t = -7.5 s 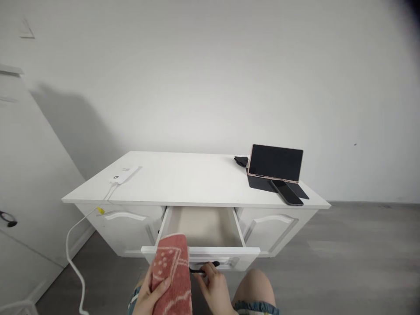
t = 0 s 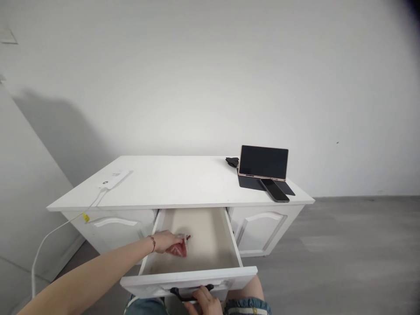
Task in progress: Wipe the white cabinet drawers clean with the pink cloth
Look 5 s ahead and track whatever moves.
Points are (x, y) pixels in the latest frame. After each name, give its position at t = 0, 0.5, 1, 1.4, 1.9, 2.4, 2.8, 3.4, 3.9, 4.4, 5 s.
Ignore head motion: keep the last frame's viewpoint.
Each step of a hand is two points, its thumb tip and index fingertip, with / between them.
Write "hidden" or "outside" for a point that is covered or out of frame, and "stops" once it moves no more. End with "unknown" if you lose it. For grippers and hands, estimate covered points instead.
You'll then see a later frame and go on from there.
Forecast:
pink patterned cloth: (177, 246) (173, 265) (154, 244) outside (155, 257) (217, 248) (230, 259) (185, 269) (147, 263) (196, 250) (229, 254)
white upper drawer with black handle: hidden (191, 285) (189, 289) (190, 285) (191, 264) (191, 256) stops
left hand: (170, 252)/(181, 246) (163, 277)/(181, 271) (141, 253)/(157, 232) outside (168, 269)/(151, 253) (217, 265)/(216, 245) (233, 274)/(240, 262) (178, 282)/(192, 270) (149, 279)/(146, 262) (192, 266)/(195, 248) (226, 268)/(232, 250)

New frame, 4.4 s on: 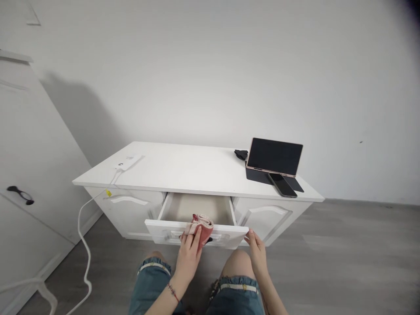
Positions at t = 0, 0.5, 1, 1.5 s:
pink patterned cloth: (200, 230) (230, 237) (235, 238) (172, 227)
left hand: (196, 243)/(200, 227) (227, 248)/(234, 233) (227, 248)/(237, 236) (171, 241)/(170, 225)

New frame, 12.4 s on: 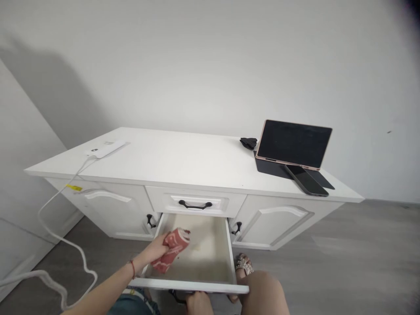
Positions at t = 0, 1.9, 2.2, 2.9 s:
pink patterned cloth: (171, 249) (222, 253) (224, 255) (199, 253)
white lower drawer with black handle: (189, 290) hidden hidden (186, 251)
left hand: (167, 249)/(174, 239) (219, 268)/(233, 255) (228, 266)/(238, 261) (201, 265)/(212, 261)

